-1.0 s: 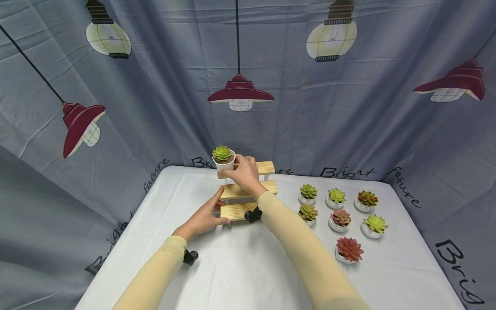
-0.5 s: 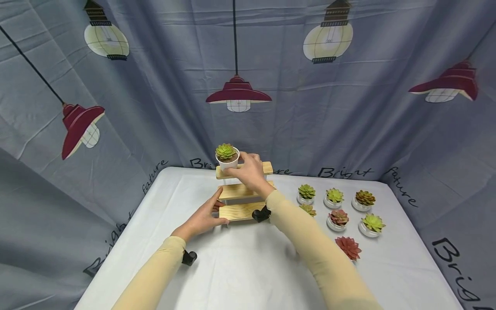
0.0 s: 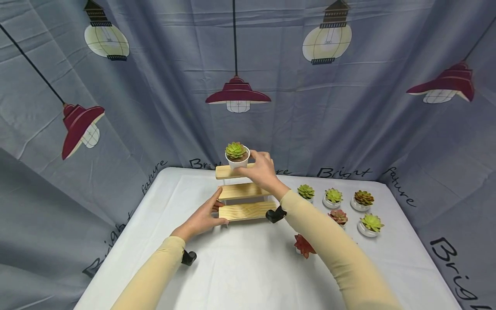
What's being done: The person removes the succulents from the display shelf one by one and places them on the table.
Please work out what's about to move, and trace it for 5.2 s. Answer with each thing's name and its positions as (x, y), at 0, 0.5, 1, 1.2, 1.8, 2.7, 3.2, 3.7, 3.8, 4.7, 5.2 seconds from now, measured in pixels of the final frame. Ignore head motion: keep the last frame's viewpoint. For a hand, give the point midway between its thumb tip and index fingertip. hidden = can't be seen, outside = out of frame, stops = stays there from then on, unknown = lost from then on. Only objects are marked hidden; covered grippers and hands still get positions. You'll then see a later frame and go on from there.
green succulent in a white pot: (237, 156) (252, 159) (268, 167) (274, 171) (287, 180) (310, 191) (326, 197) (348, 202) (353, 203) (375, 221) (382, 229)
right hand: (244, 160) (258, 164) (275, 171) (280, 174) (294, 183) (317, 193) (333, 200) (355, 206) (360, 208) (384, 225) (390, 235)

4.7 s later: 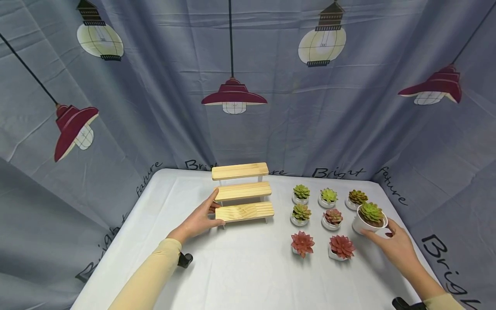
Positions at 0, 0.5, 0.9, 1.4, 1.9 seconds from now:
green succulent in a white pot: (370, 220) (376, 227) (378, 237) (378, 246) (377, 249)
right hand: (378, 224) (384, 233) (386, 242) (387, 251) (386, 255)

